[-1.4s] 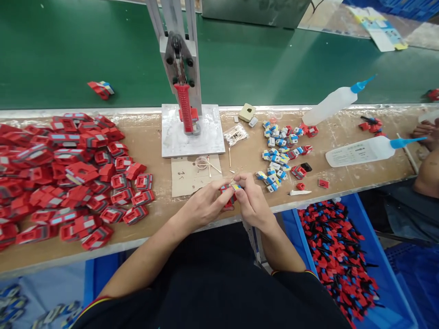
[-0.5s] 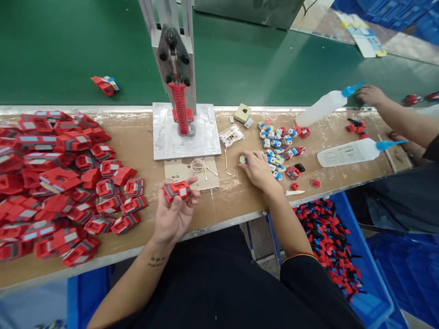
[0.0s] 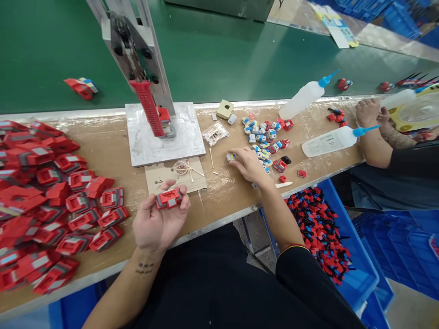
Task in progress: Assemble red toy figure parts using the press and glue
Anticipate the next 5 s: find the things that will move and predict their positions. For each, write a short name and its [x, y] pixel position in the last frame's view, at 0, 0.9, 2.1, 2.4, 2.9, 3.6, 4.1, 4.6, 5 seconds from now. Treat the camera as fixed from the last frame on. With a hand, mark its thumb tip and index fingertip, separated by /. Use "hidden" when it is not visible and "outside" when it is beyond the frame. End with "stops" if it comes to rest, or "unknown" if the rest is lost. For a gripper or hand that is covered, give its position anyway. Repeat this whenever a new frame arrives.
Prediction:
red toy body with grey stripe: [169, 198] [182, 204] [170, 230] [169, 232] [171, 235] [172, 243] [173, 248] [176, 252] [170, 250]
small white hand tool: [283, 185] [280, 185] [185, 221] [185, 222] [184, 226] [186, 236] [189, 243] [190, 247] [187, 244]
left hand: [157, 193]/[170, 185] [180, 189]/[185, 191] [164, 203]/[183, 221] [159, 204]/[182, 223] [164, 204]/[183, 225] [171, 210]/[182, 235] [175, 214]/[183, 240] [181, 217]/[184, 242] [169, 218]/[180, 240]
right hand: [230, 161]/[226, 153] [280, 188]/[275, 186] [185, 222]/[189, 228] [184, 225]/[185, 233] [182, 228]/[194, 231] [183, 241]/[200, 246] [186, 247]/[202, 251] [186, 250]/[204, 254] [184, 247]/[195, 255]

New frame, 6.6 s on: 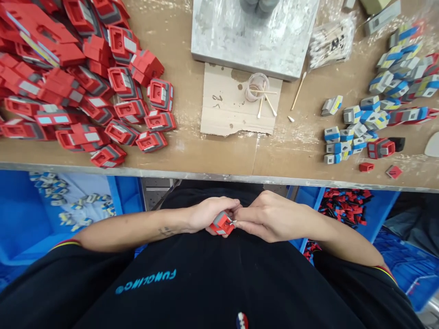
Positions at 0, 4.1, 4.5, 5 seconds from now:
red toy body with grey stripe: hidden hidden [218, 208] [176, 134]
small white hand tool: [234, 223] hidden [276, 193] [300, 139]
right hand: [234, 226]/[244, 230] [235, 223]/[250, 223] [282, 202]/[273, 207] [299, 151]/[287, 139]

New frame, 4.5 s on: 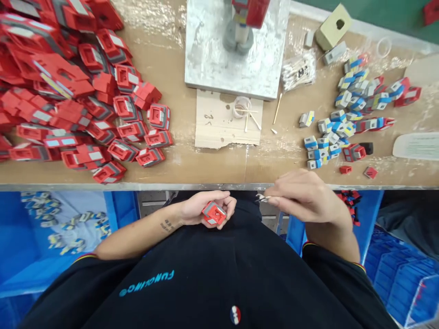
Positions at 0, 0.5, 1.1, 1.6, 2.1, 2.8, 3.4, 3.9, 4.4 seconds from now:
red toy body with grey stripe: [214, 215] [174, 149] [123, 144] [156, 152] [153, 135] [149, 114] [181, 92] [213, 94] [223, 102]
blue, white and yellow toy head: [307, 119] [307, 119] [307, 119] [307, 119] [307, 119] [307, 119] [309, 119] [332, 97] [249, 94]
small white hand tool: [264, 197] [285, 148] [283, 146] [285, 146] [286, 145] [292, 135] [304, 139] [296, 128] [296, 128]
left hand: [236, 191]/[226, 217] [201, 156]/[185, 144] outside/[135, 126] [105, 170]/[178, 138] unknown
right hand: [269, 204]/[263, 210] [284, 158]/[273, 148] [282, 154]/[277, 144] [284, 152]/[280, 142] [285, 153]/[281, 142] [293, 142]/[289, 135] [309, 127]/[312, 107] [304, 117]/[337, 98] [231, 129]/[249, 61]

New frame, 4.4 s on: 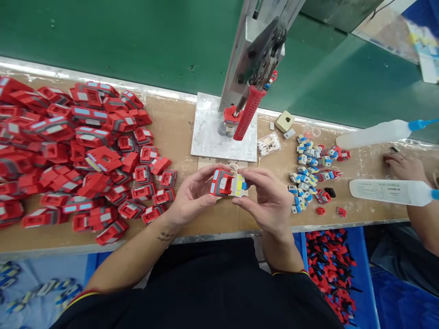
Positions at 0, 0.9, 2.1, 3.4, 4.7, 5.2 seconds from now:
red toy body with grey stripe: [222, 183] [226, 184] [220, 135] [222, 107] [229, 113] [228, 112]
blue, white and yellow toy head: [239, 186] [230, 197] [210, 143] hidden hidden hidden
red press lever handle: [248, 112] [248, 112] outside outside hidden hidden
red toy figure with blue and white head: [230, 117] [230, 117] [230, 117] [269, 98] [326, 108] [326, 108]
left hand: [218, 197]/[223, 166] [238, 220]/[227, 175] [206, 156]/[221, 132] [222, 127]/[211, 99] [233, 128]/[238, 109] [230, 118]/[233, 111]
right hand: [227, 200]/[237, 171] [220, 199]/[241, 196] unknown

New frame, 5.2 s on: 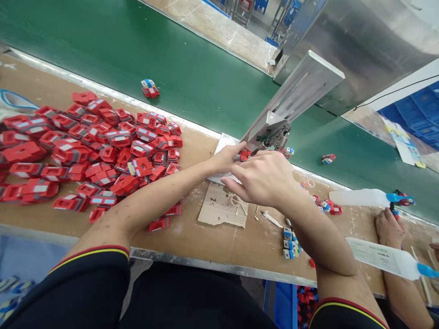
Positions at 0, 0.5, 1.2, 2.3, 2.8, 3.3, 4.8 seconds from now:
red press lever handle: hidden [264, 151] [261, 159] stops
red toy body with grey stripe: hidden hidden [176, 146] [222, 185] [226, 197] [230, 202] [226, 208]
wooden cotton swab: hidden hidden hidden [237, 198] [262, 202] [261, 203] [248, 205]
left hand: [244, 157]/[248, 153] [244, 162]/[251, 153] [183, 159]/[187, 143] [226, 196]/[220, 178] [229, 198]/[220, 191] [239, 212]/[236, 195] [234, 215]/[233, 203]
right hand: [220, 176]/[239, 180] [233, 176]/[240, 185] [255, 208]/[262, 225] [236, 199]/[235, 202] [272, 206]/[277, 208] [271, 205]/[272, 208] [253, 206]/[257, 212]

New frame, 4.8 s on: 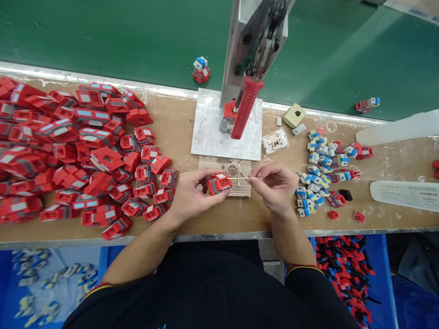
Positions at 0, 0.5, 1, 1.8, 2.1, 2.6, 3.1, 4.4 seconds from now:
red toy body with grey stripe: [218, 184] [210, 170] [215, 172] [217, 176] [216, 177] [215, 173] [206, 162] [216, 167]
wooden cotton swab: [239, 177] [237, 169] [245, 173] [231, 181] [234, 179] [246, 172] [240, 170] hidden
blue, white and yellow toy head: hidden hidden hidden hidden hidden hidden [345, 150] [227, 174]
left hand: [229, 190]/[227, 176] [220, 176]/[216, 159] [221, 178]/[219, 166] [223, 181]/[224, 171] [222, 180]/[223, 170] [221, 180]/[218, 166] [211, 169]/[202, 153] [222, 182]/[216, 156]
right hand: [246, 177]/[255, 182] [241, 170]/[243, 175] [254, 173]/[263, 177] [237, 181]/[246, 184] [241, 178]/[249, 182] [251, 174]/[257, 178] [338, 147]/[336, 149] [223, 177]/[230, 168]

